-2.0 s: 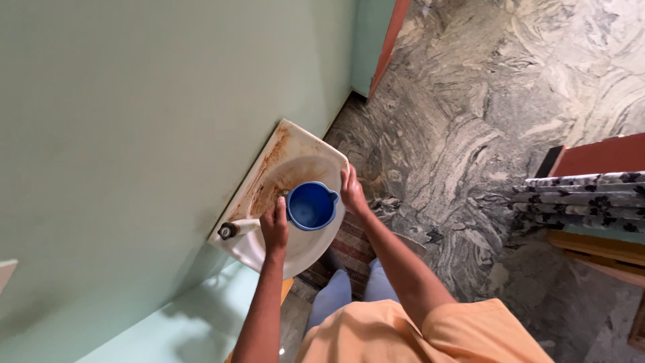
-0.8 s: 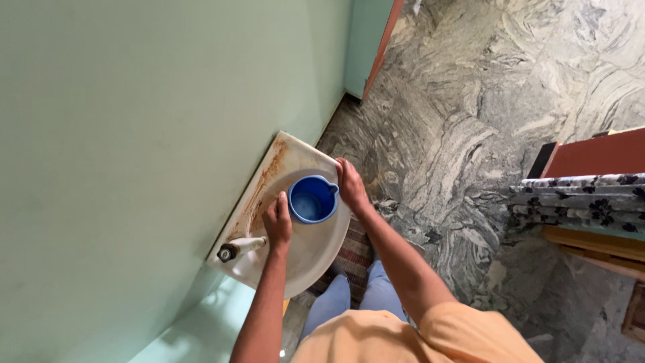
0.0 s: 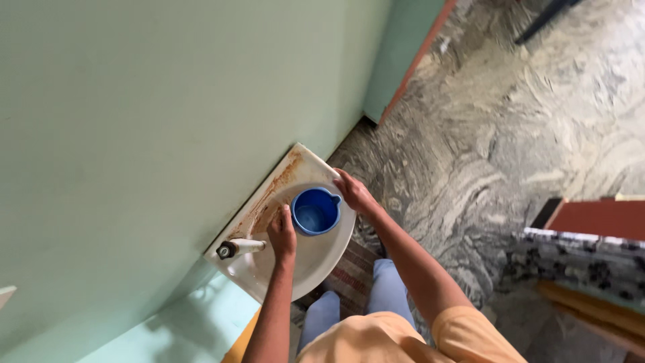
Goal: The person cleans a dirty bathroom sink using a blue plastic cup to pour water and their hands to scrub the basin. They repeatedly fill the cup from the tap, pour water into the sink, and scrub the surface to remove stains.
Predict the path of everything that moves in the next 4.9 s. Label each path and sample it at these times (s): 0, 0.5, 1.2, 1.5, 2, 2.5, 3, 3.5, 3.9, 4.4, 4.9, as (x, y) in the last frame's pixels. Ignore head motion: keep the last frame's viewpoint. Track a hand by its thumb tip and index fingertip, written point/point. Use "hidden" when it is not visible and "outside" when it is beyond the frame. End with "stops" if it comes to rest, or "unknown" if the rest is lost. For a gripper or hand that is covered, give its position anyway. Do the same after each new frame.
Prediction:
blue plastic cup: (315, 211) (328, 224) (327, 212) (331, 205) (322, 205) stops
left hand: (285, 207)/(293, 216) (299, 238)/(311, 252) (300, 227)/(315, 238) (308, 224)/(323, 236) (303, 227)/(322, 231) (305, 221)/(324, 228) stops
right hand: (336, 180)/(336, 167) (332, 182)/(329, 165) (332, 184)/(321, 157) (341, 187)/(324, 171) (347, 190)/(328, 173) (340, 189)/(321, 172) (335, 188)/(315, 173) (344, 185)/(327, 168) (350, 188)/(331, 171) (339, 181)/(318, 164) (334, 183)/(314, 167)

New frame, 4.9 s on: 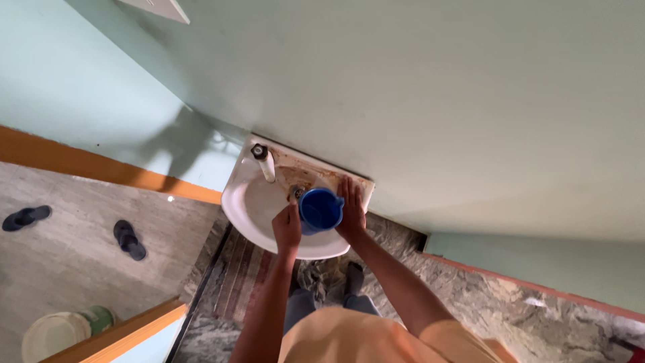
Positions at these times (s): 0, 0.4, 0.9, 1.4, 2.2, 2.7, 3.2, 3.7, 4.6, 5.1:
left hand: (292, 201)/(297, 218) (297, 202)/(302, 203) (299, 203)/(302, 215) (295, 204)/(301, 217) (295, 203)/(301, 211) (290, 202)/(298, 212) (285, 205)/(292, 218) (286, 203)/(293, 221) (284, 203)/(290, 222) (282, 201)/(288, 220)
right hand: (337, 207)/(344, 183) (339, 215)/(342, 189) (356, 190)/(363, 187) (348, 176)/(363, 190) (343, 176)/(362, 185) (339, 184)/(362, 181) (340, 206)/(348, 183) (339, 213)/(342, 186) (339, 217)/(349, 188) (332, 214)/(335, 184)

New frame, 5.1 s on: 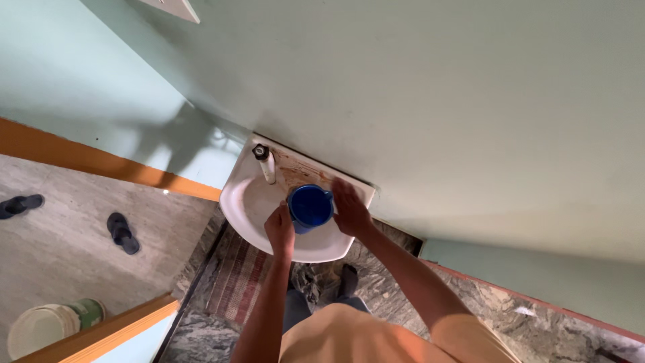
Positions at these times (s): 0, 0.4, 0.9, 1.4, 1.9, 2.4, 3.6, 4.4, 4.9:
blue plastic cup: (309, 208) (314, 211) (312, 212) (311, 208) (304, 210) (299, 211) (292, 202) (281, 212) (280, 214)
left hand: (283, 203)/(288, 221) (289, 205)/(294, 222) (286, 205)/(292, 219) (283, 205)/(286, 221) (277, 206)/(286, 223) (271, 208)/(279, 227) (264, 204)/(279, 211) (249, 221)/(266, 226) (247, 219)/(259, 220)
right hand: (333, 216)/(335, 186) (334, 215)/(325, 194) (326, 207)/(318, 186) (336, 211)/(330, 191) (329, 209)/(324, 185) (324, 199)/(310, 175) (323, 205)/(315, 186) (336, 203)/(322, 179) (316, 198)/(307, 172)

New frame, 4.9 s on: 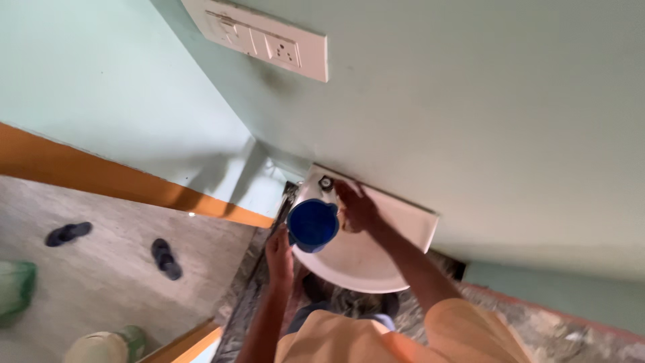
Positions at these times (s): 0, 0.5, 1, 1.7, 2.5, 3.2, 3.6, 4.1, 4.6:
blue plastic cup: (312, 225) (315, 227) (315, 227) (312, 223) (303, 216) (301, 224) (309, 232) (309, 238) (310, 239)
left hand: (282, 229)/(293, 230) (283, 232)/(292, 231) (286, 227)/(288, 246) (286, 225)/(291, 244) (283, 226)/(291, 238) (276, 237)/(284, 232) (284, 236)/(293, 243) (283, 239)/(291, 247) (281, 239)/(288, 250)
right hand: (344, 211)/(336, 186) (348, 198)/(340, 179) (346, 217)/(335, 190) (336, 216)/(331, 195) (318, 203)/(314, 184) (347, 215)/(334, 189) (326, 210)/(326, 189) (380, 232)/(383, 223) (309, 274)/(329, 250)

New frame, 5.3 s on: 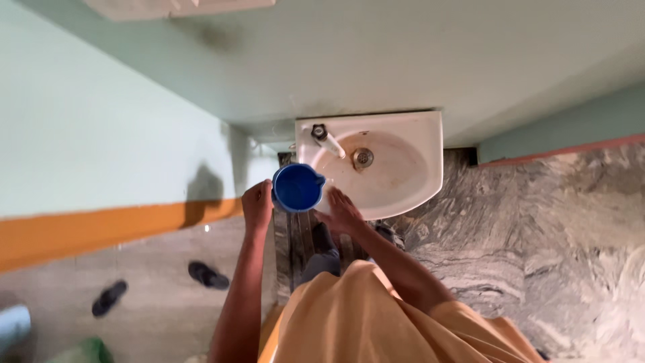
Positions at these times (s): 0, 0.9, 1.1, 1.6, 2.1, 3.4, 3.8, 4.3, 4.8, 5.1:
blue plastic cup: (297, 188) (273, 185) (273, 183) (277, 185) (303, 182) (358, 181) (349, 193) (341, 168) (319, 155) (320, 145)
left hand: (267, 181)/(269, 200) (250, 169)/(247, 180) (249, 169)/(247, 182) (252, 170)/(251, 185) (279, 169)/(277, 185) (341, 183)/(343, 197) (335, 196)/(333, 210) (320, 183)/(328, 194) (296, 151)/(298, 171) (307, 132)/(303, 147)
right hand: (316, 214)/(329, 188) (303, 208)/(318, 186) (300, 210)/(320, 194) (294, 206)/(307, 182) (363, 188)/(388, 166) (391, 195)/(402, 167) (388, 209)/(401, 188) (398, 193)/(396, 187) (404, 192)/(400, 188) (404, 192)/(400, 189)

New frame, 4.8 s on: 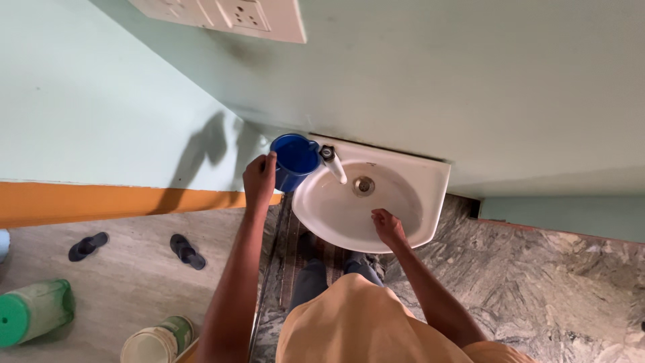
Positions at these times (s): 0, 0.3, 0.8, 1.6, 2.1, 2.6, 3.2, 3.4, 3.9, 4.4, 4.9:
blue plastic cup: (294, 160) (297, 150) (295, 151) (314, 155) (330, 166) (349, 185) (372, 132) (360, 158) (287, 182) (273, 204) (245, 221)
left hand: (272, 152)/(270, 172) (287, 136)/(280, 149) (284, 137)/(278, 153) (317, 153)/(302, 155) (338, 168)/(322, 166) (373, 204)/(368, 188) (381, 173)/(378, 172) (374, 189)/(364, 181) (277, 205)/(282, 211) (264, 228)/(270, 229) (243, 246)/(249, 250)
right hand: (375, 215)/(373, 210) (375, 214)/(373, 211) (372, 216)/(372, 212) (372, 217)/(372, 212) (372, 218)/(372, 215) (372, 219)/(371, 214) (369, 223)/(368, 216) (371, 221)/(370, 212) (378, 189)/(378, 186) (352, 205)/(353, 192) (310, 218)/(305, 212)

